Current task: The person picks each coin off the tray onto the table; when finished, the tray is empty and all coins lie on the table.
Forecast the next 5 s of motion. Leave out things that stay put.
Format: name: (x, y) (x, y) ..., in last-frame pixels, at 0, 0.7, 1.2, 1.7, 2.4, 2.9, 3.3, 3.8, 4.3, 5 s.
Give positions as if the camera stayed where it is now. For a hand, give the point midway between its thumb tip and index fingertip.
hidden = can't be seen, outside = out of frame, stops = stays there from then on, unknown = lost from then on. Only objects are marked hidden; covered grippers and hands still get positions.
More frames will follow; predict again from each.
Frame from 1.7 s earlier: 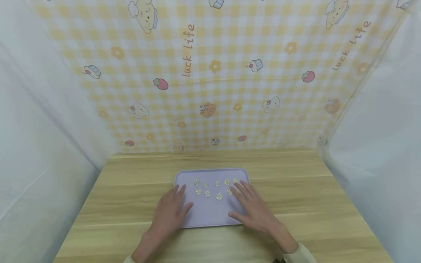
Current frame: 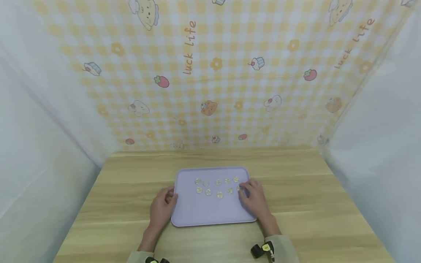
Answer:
gold coin: (239, 188) (240, 190) (240, 189) (238, 187) (249, 179) (256, 177) stops
right hand: (237, 191) (238, 192) (236, 191) (235, 189) (248, 180) (254, 178) (255, 174) (255, 173) (257, 172) (241, 178)

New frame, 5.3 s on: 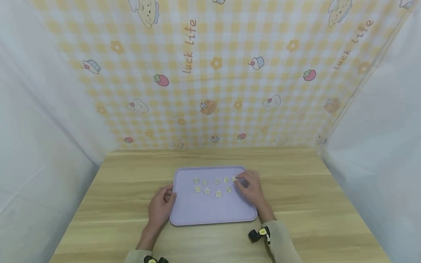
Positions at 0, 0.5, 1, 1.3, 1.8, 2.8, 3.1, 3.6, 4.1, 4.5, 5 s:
gold coin: (234, 178) (234, 179) (235, 180) (237, 181) (235, 180) (235, 179) (236, 179) (236, 180) (242, 174) (249, 172) (263, 171)
right hand: (234, 181) (232, 180) (234, 182) (234, 183) (232, 182) (232, 179) (232, 180) (232, 181) (238, 175) (246, 173) (261, 171)

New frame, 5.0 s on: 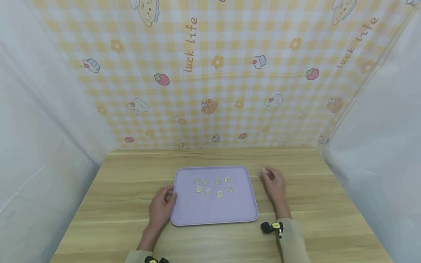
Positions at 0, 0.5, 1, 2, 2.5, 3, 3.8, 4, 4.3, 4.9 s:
right hand: (262, 171) (265, 173) (265, 173) (265, 173) (266, 172) (254, 177) (231, 188) (229, 191) stops

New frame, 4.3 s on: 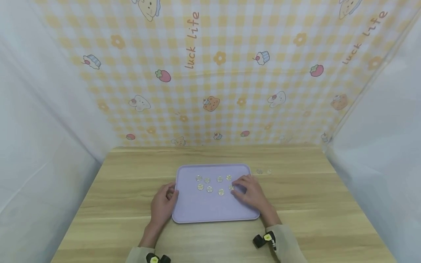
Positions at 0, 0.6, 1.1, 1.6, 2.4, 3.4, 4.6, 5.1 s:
gold coin: (231, 188) (232, 188) (233, 188) (232, 188) (237, 181) (256, 173) (278, 172) (278, 172)
right hand: (230, 190) (231, 191) (230, 191) (227, 191) (233, 184) (254, 174) (279, 172) (278, 172)

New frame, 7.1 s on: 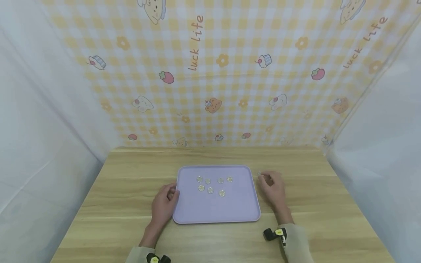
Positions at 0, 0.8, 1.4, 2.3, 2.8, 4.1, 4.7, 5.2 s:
gold coin: (230, 179) (230, 179) (229, 179) (231, 180) (231, 180) (239, 174) (251, 170) (263, 170)
right hand: (258, 177) (231, 179) (228, 181) (228, 183) (227, 181) (235, 174) (249, 171) (261, 170)

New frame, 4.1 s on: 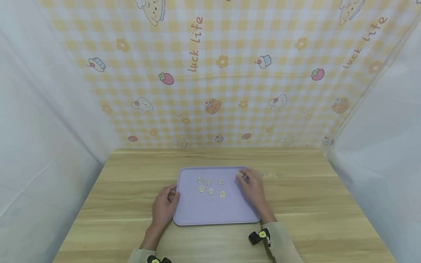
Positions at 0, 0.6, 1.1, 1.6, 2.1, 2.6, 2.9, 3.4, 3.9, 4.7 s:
gold coin: (239, 175) (252, 171) (263, 170) (281, 172) (290, 174) (287, 175) (287, 175) (287, 175) (287, 175) hidden
right hand: (236, 175) (250, 172) (262, 170) (280, 170) (292, 172) (289, 174) stops

